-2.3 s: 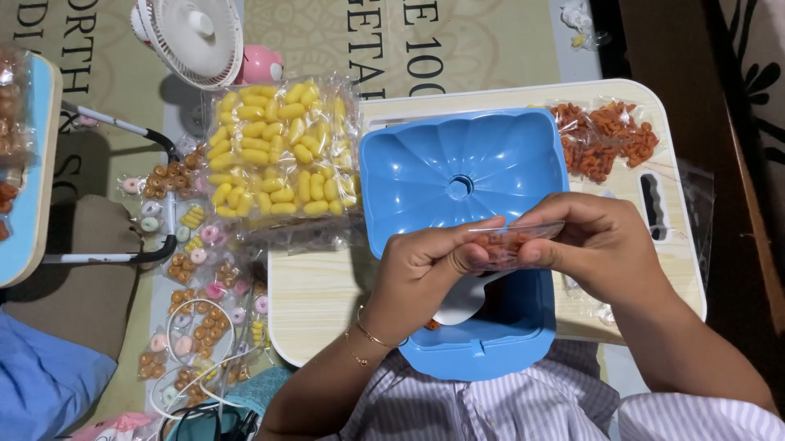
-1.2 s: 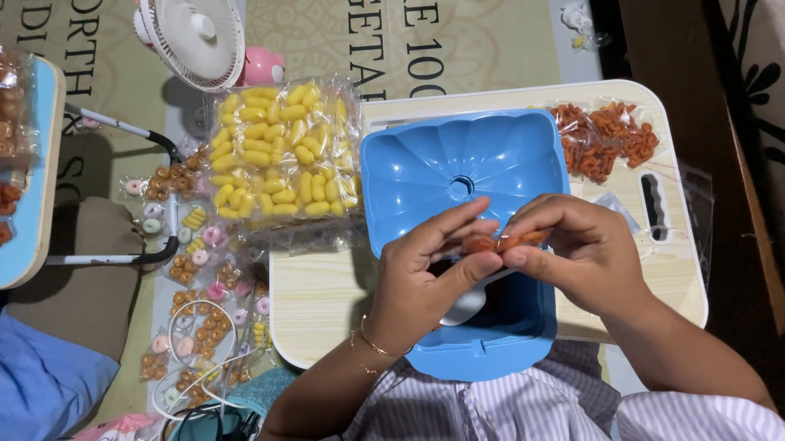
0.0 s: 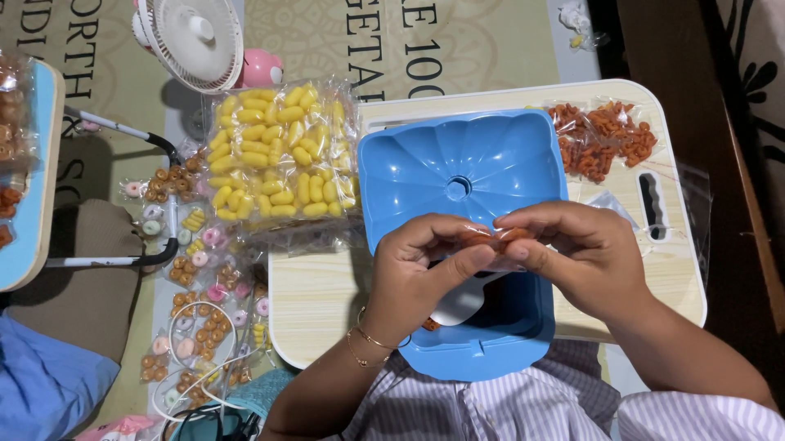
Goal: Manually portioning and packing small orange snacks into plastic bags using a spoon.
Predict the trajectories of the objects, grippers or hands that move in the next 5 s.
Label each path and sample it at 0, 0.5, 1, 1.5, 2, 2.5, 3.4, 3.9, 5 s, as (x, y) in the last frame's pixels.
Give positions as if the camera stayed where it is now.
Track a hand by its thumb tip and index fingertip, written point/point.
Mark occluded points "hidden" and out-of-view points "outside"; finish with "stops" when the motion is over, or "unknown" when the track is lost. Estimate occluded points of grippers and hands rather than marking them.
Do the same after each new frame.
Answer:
small clear bag filled with orange snacks: (497, 241) (495, 242) (486, 243) (490, 244) (497, 245) (606, 212) (628, 128) (635, 140) (635, 140)
left hand: (485, 259)/(479, 238) (465, 236)/(481, 222) (490, 266)/(488, 245) (489, 266)/(488, 234) (489, 264)/(493, 235) (403, 266)/(420, 232) (320, 295)/(334, 285) (341, 294)/(355, 286) (378, 316)/(381, 309)
right hand: (516, 256)/(507, 226) (515, 253)/(515, 228) (525, 243)/(514, 227) (505, 265)/(508, 229) (519, 263)/(513, 232) (672, 204)/(625, 194) (621, 136)/(629, 111) (632, 304)/(628, 293) (583, 284)/(591, 272)

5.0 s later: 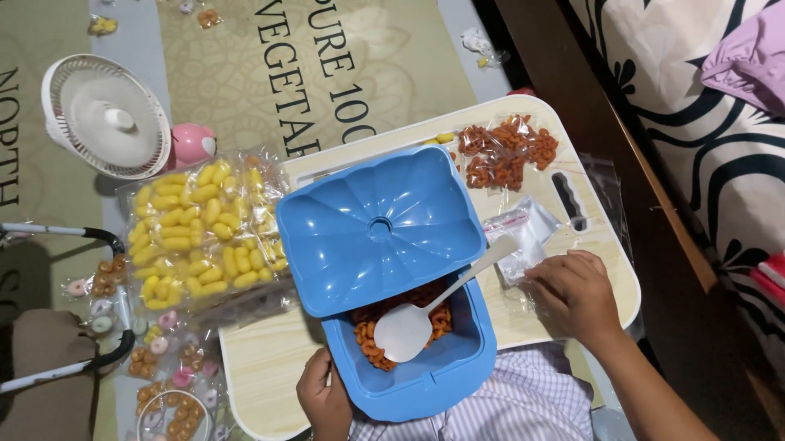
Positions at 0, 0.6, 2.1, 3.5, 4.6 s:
small empty clear plastic bag: (522, 260) (524, 266) (418, 329) (413, 317) (414, 321)
left hand: (341, 360)/(344, 351) (339, 357)/(343, 345) (403, 344)/(397, 333) (411, 327)/(397, 309) (403, 333)/(402, 312)
right hand: (526, 288)/(531, 275) (537, 308)/(528, 292) (481, 322)/(478, 301) (437, 333)/(433, 287) (440, 335)/(430, 314)

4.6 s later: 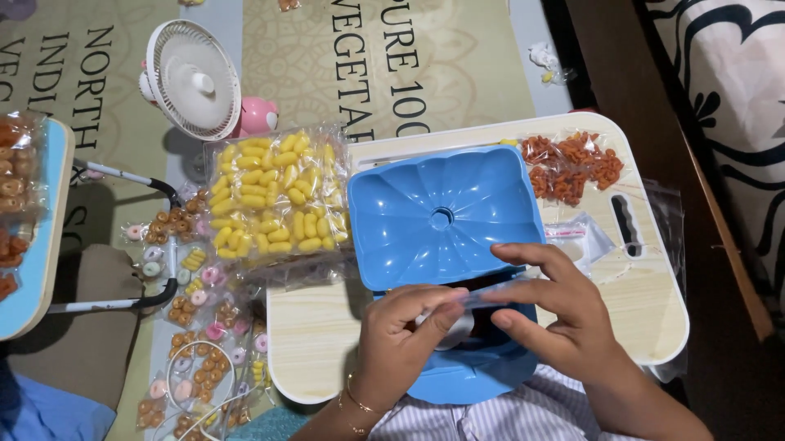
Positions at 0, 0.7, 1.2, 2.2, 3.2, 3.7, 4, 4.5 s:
small empty clear plastic bag: (473, 303) (454, 298) (451, 302) (457, 307) (450, 307) (449, 307) (446, 308) (442, 306)
white plastic spoon: (461, 326) (477, 310) (506, 312) (497, 311) (496, 305) (493, 317) (490, 319) (497, 305)
left hand: (459, 313)/(460, 293) (435, 306)/(437, 301) (433, 308)/(433, 304) (436, 312)/(438, 307) (432, 315)/(435, 306) (432, 315)/(434, 304) (432, 316)/(432, 308) (427, 315)/(427, 304)
right hand: (496, 321)/(488, 300) (566, 278)/(594, 260) (527, 431)/(568, 433) (551, 331)/(548, 362) (562, 287)/(548, 316) (596, 294)/(565, 312) (527, 309)/(517, 304) (615, 288)/(585, 284)

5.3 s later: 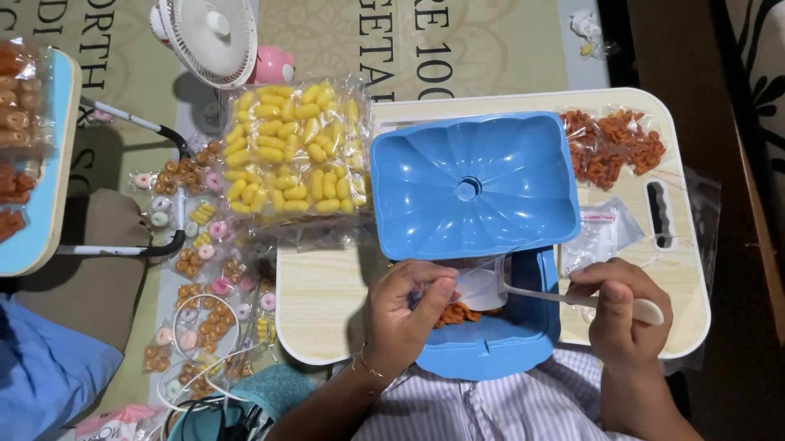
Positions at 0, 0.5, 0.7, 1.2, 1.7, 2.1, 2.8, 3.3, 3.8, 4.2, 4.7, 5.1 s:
small empty clear plastic bag: (472, 283) (470, 283) (470, 282) (478, 286) (474, 284) (463, 274) (471, 280) (472, 270) (473, 270) (463, 265) (463, 263) (468, 271)
white plastic spoon: (521, 292) (522, 289) (519, 296) (524, 298) (535, 296) (572, 291) (581, 301) (604, 266) (605, 271) (613, 265) (570, 251) (575, 256)
spoonful of orange snacks: hidden hidden hidden hidden (465, 314) (497, 299) (507, 317) (518, 257) (520, 267) (529, 256) (491, 239) (492, 246)
left hand: (450, 286)/(451, 277) (453, 291)/(449, 285) (456, 291)/(454, 284) (462, 293)/(462, 286) (458, 293)/(458, 287) (434, 279)/(437, 269) (440, 284)/(441, 270) (455, 288)/(453, 270) (465, 291)/(454, 256) (454, 284)/(444, 245) (454, 281)/(447, 236) (442, 272)/(446, 242)
right hand: (611, 281)/(580, 281) (608, 269)/(577, 262) (619, 254)/(587, 253) (631, 249)/(598, 255) (656, 244)/(624, 253) (761, 241)/(717, 257) (781, 251)/(730, 263) outside/(781, 283) outside outside/(775, 288) outside/(748, 275) outside/(754, 291)

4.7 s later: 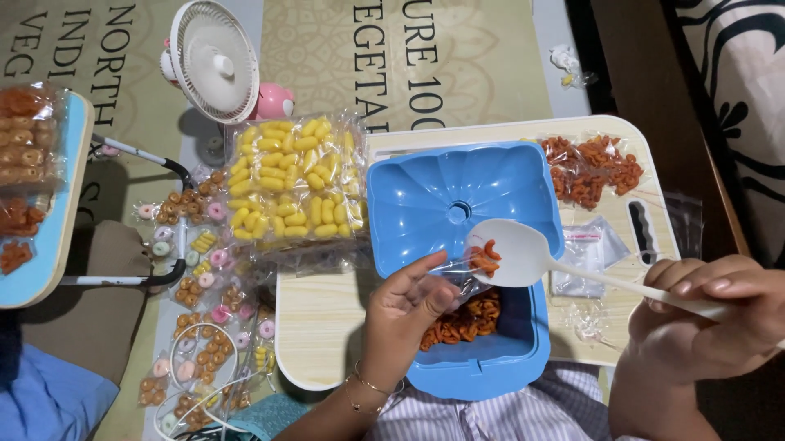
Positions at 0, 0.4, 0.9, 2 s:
small empty clear plastic bag: (459, 281) (463, 288) (479, 292) (480, 295)
white plastic spoon: (559, 267) (564, 272) (585, 266) (569, 273)
spoonful of orange snacks: (485, 257) (485, 264) (507, 256) (489, 262)
left hand: (450, 297)/(443, 255) (438, 289)/(442, 261) (446, 300)/(445, 264) (447, 291)/(458, 263)
right hand: (778, 302)/(723, 287) outside/(730, 302) outside/(764, 313) (663, 329)/(716, 340)

